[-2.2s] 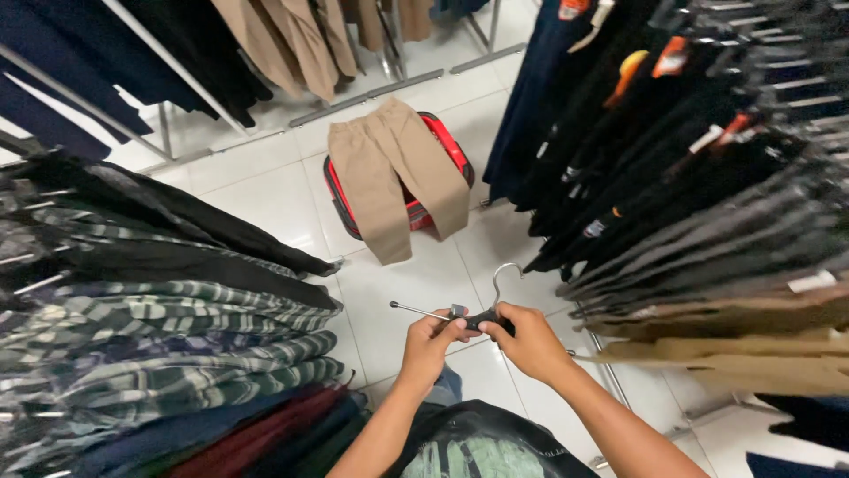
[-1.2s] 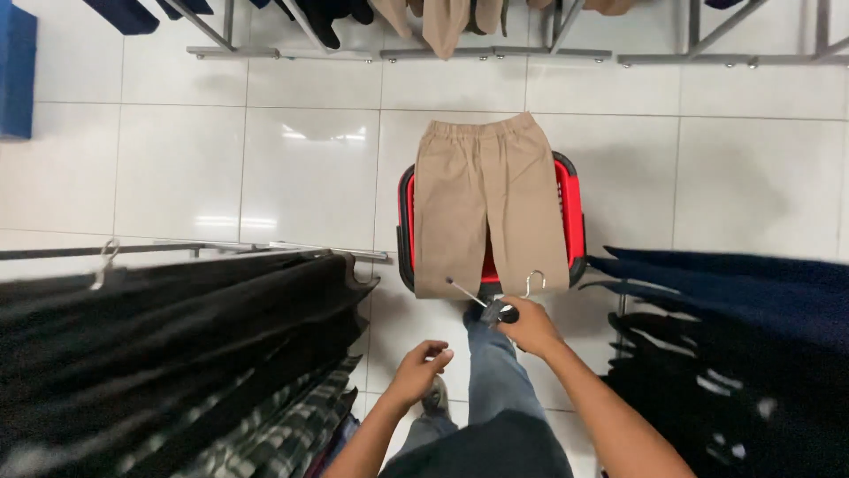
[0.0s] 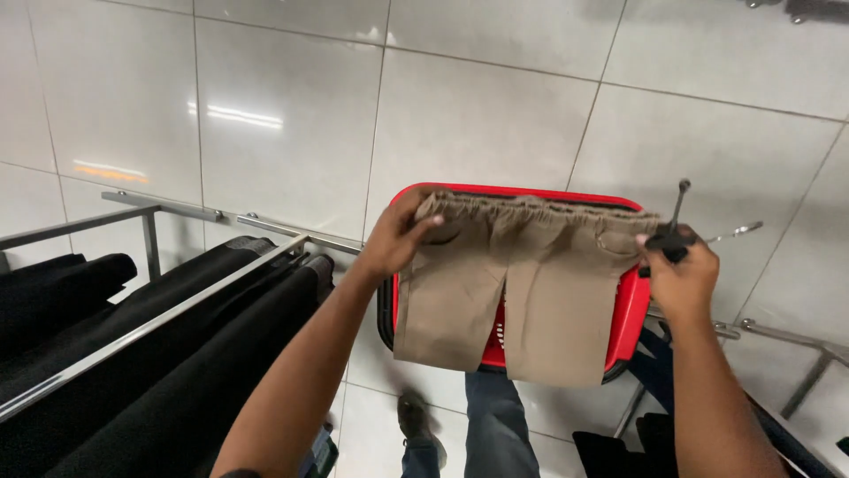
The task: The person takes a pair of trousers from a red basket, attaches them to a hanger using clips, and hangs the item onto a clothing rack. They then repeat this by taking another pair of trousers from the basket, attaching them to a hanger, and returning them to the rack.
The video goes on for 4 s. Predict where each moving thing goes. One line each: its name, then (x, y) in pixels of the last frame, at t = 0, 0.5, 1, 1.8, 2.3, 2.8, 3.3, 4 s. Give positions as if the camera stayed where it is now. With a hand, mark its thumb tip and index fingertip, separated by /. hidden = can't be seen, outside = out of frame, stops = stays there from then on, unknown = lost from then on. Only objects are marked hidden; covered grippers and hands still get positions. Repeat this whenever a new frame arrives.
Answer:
beige elastic-waist trousers: (515, 276) (545, 426) outside outside outside outside outside outside
black and metal clip hanger: (670, 242) outside outside outside outside outside outside outside
left hand: (441, 220)/(445, 208) outside outside outside outside outside outside outside
right hand: (642, 241)/(653, 248) outside outside outside outside outside outside outside

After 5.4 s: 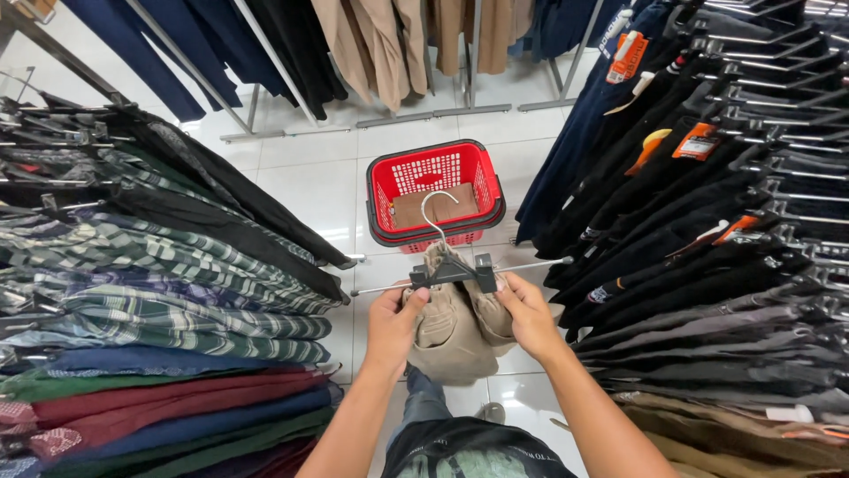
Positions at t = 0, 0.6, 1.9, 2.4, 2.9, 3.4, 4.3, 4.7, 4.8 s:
beige elastic-waist trousers: (458, 329) (478, 327) (475, 313) (478, 339) (476, 319) (485, 311) (493, 313) (496, 340) (495, 339)
black and metal clip hanger: (451, 271) (470, 275) (465, 318) (466, 325) (457, 319) (463, 324) (492, 324) (495, 314) (493, 312)
left hand: (427, 290)/(424, 288) (449, 294)/(442, 292) (485, 338)/(481, 307) (494, 345)/(494, 312) (479, 325)/(478, 313) (493, 334)/(489, 319) (517, 353)/(517, 315) (490, 341)/(463, 311) (484, 343)/(459, 317)
right hand: (499, 283)/(485, 283) (503, 298)/(503, 297) (487, 334)/(485, 323) (489, 339)/(487, 328) (502, 341)/(494, 333) (508, 343)/(502, 330) (518, 345)/(524, 319) (533, 328)/(525, 324) (533, 326)/(524, 328)

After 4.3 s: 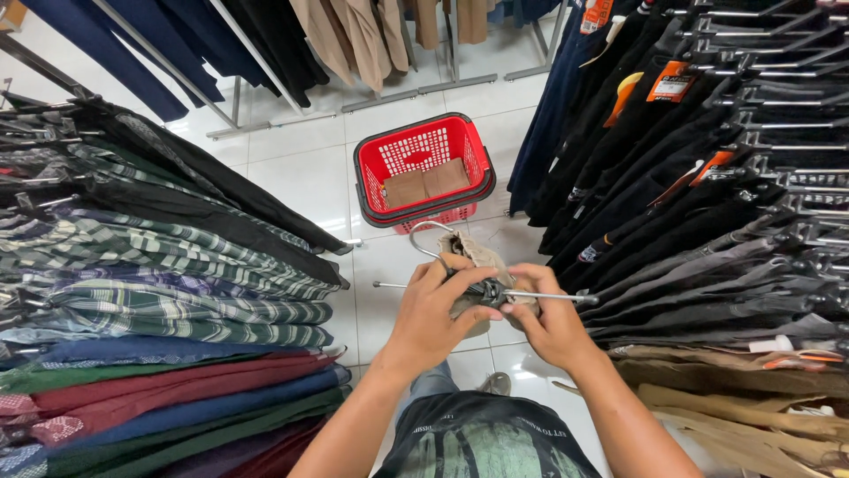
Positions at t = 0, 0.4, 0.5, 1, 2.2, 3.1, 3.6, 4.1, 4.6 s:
beige elastic-waist trousers: (475, 276) (480, 302) (480, 301) (481, 298) (497, 291) (483, 290) (484, 294) (492, 266) (483, 258)
black and metal clip hanger: (475, 287) (477, 277) (476, 275) (475, 266) (469, 267) (506, 265) (513, 264) (502, 196) (498, 193)
left hand: (498, 311)/(495, 274) (472, 303)/(444, 276) (467, 305)/(442, 283) (452, 291)/(444, 262) (442, 286)/(440, 257) (433, 277)/(426, 258) (430, 278)/(423, 252) (464, 431)/(477, 432) (427, 438)/(452, 444)
right hand: (504, 306)/(509, 280) (516, 288)/(509, 285) (517, 287)/(510, 290) (525, 286)/(535, 238) (563, 286)/(561, 258) (506, 274)/(514, 268) (517, 268)/(527, 264) (498, 207)/(491, 208) (495, 199)/(488, 207)

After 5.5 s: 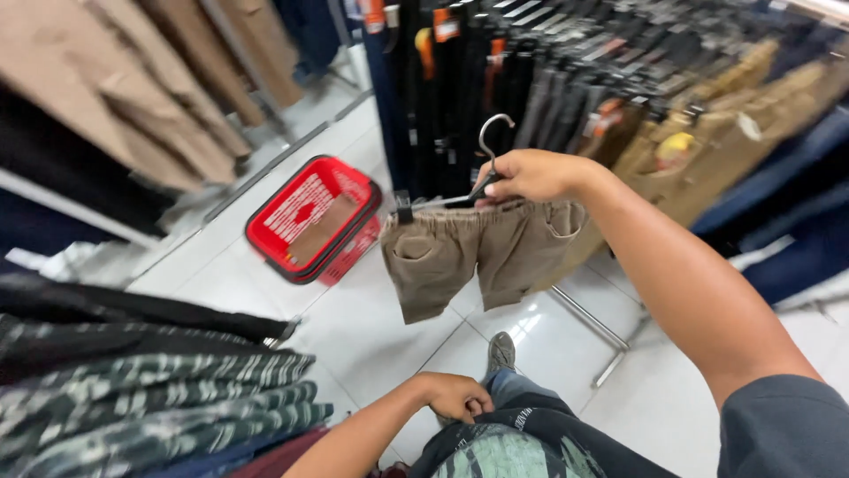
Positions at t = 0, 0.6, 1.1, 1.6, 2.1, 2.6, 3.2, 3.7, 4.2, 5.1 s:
beige elastic-waist trousers: (480, 252) (616, 278) (744, 194) (711, 163) (745, 153) (701, 161) (700, 162) (658, 181) (622, 213) (643, 190)
black and metal clip hanger: (486, 189) (625, 221) (773, 123) (715, 84) (759, 79) (742, 69) (747, 82) stops
left hand: (473, 422)/(488, 415) (584, 242)/(576, 235) (726, 144)/(712, 151) (680, 108)/(665, 113) (704, 130)/(701, 106) (681, 108)/(674, 106) (651, 181)/(620, 164) (622, 232)/(596, 233) (567, 265)/(560, 265) (568, 232)/(569, 242)
right hand: (489, 190)/(479, 199) (624, 228)/(640, 228) outside outside outside outside outside (679, 253)/(676, 246) (626, 257)/(617, 254) (664, 249)/(654, 256)

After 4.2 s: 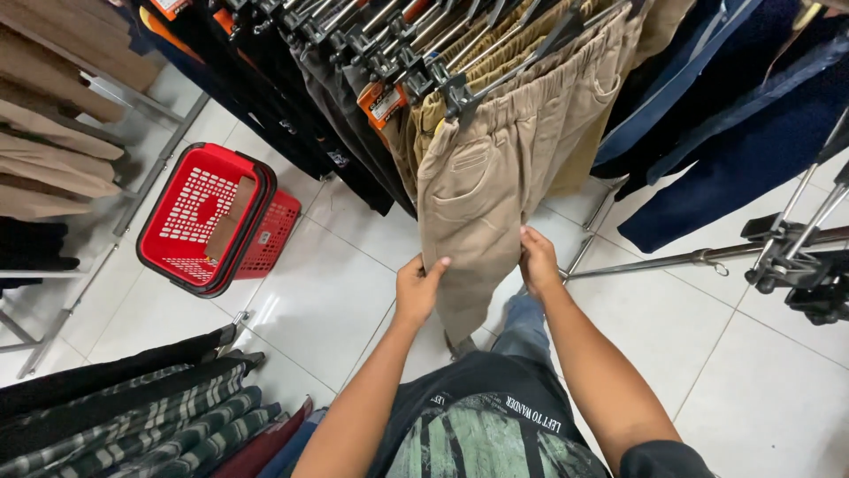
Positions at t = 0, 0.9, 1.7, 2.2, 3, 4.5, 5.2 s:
beige elastic-waist trousers: (504, 179) (510, 158) (497, 176) (505, 187) (509, 212) (526, 230) (527, 237)
left hand: (442, 260)/(439, 257) (427, 230)/(435, 238) (442, 290)/(448, 295) (465, 302)/(470, 303) (471, 347)/(479, 348) (485, 353)/(495, 364) (496, 365)/(499, 358)
right hand: (519, 226)/(511, 222) (545, 222)/(539, 229) (536, 274)/(534, 290) (561, 267)/(561, 282) (566, 317)/(559, 312) (588, 313)/(579, 328) (597, 335)/(590, 361)

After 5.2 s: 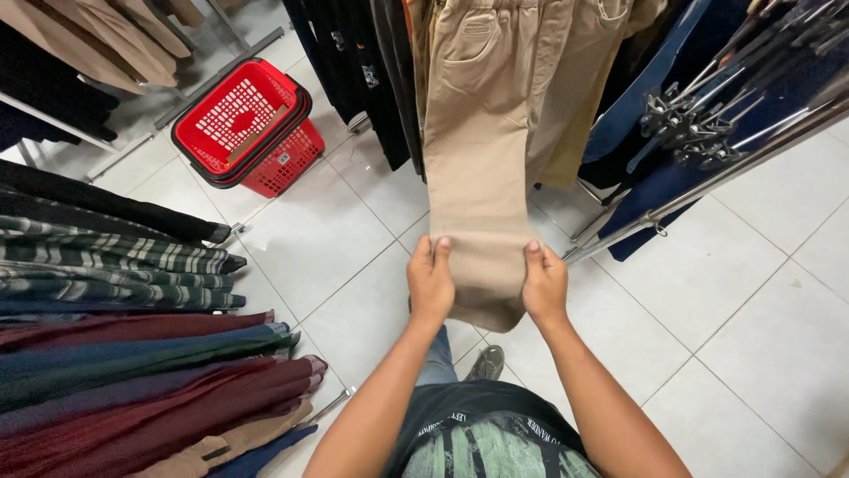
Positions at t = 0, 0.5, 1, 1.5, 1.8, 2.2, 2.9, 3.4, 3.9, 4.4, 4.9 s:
beige elastic-waist trousers: (497, 133) (499, 129) (495, 134) (493, 130) (491, 127) (498, 113) (477, 115) (486, 133) (521, 118) (508, 144) (511, 135)
left hand: (442, 243)/(447, 244) (442, 221)/(448, 222) (449, 261)/(454, 263) (440, 238)/(448, 243) (438, 226)/(447, 229) (443, 187)/(452, 190) (392, 222)/(385, 206) (311, 205)/(319, 204) (460, 248)/(472, 238) (471, 237)/(486, 245) (464, 211)/(470, 212)
right hand: (534, 239)/(522, 263) (546, 222)/(532, 241) (528, 264)/(520, 290) (530, 243)/(521, 272) (517, 231)/(508, 261) (546, 180)/(532, 208) (503, 195)/(499, 192) (479, 173)/(505, 163) (451, 257)/(483, 243) (553, 288)/(554, 288) (551, 281)/(531, 293)

